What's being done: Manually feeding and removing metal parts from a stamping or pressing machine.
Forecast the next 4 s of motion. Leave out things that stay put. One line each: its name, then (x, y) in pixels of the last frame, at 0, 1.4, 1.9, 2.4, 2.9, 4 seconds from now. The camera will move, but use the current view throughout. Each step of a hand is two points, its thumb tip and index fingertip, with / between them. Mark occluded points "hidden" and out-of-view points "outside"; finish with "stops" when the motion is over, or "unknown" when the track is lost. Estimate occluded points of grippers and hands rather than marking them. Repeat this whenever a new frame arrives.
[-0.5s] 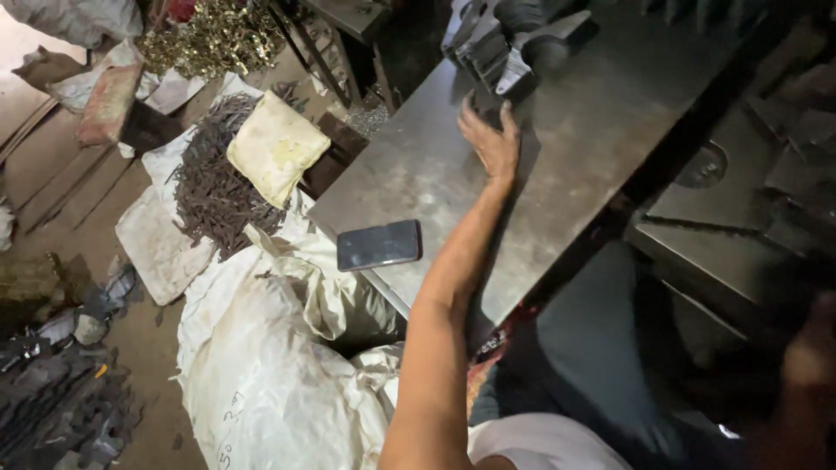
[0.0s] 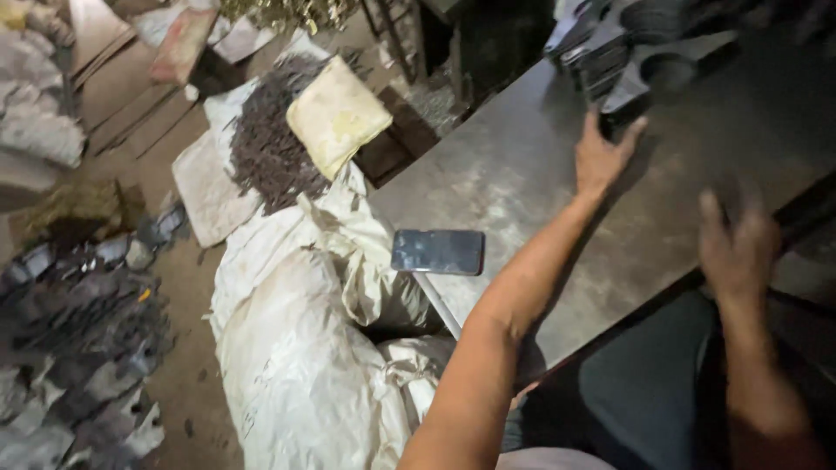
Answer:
flat metal plate with semicircular cutout: (645, 60) (652, 153) (714, 199) (676, 187) (681, 182) outside
small dark rag: hidden (613, 109) (586, 101) (616, 114) (605, 147) (747, 130)
left hand: (641, 117)/(599, 96) (627, 92)/(623, 92) (598, 87)/(596, 90) (615, 95)/(620, 102) (627, 163)/(607, 148) (761, 145)/(758, 127)
right hand: (705, 191)/(739, 169) (648, 198)/(656, 176) (639, 259)/(670, 229) (620, 242)/(621, 225) (617, 231)/(619, 220) (729, 220)/(707, 214)

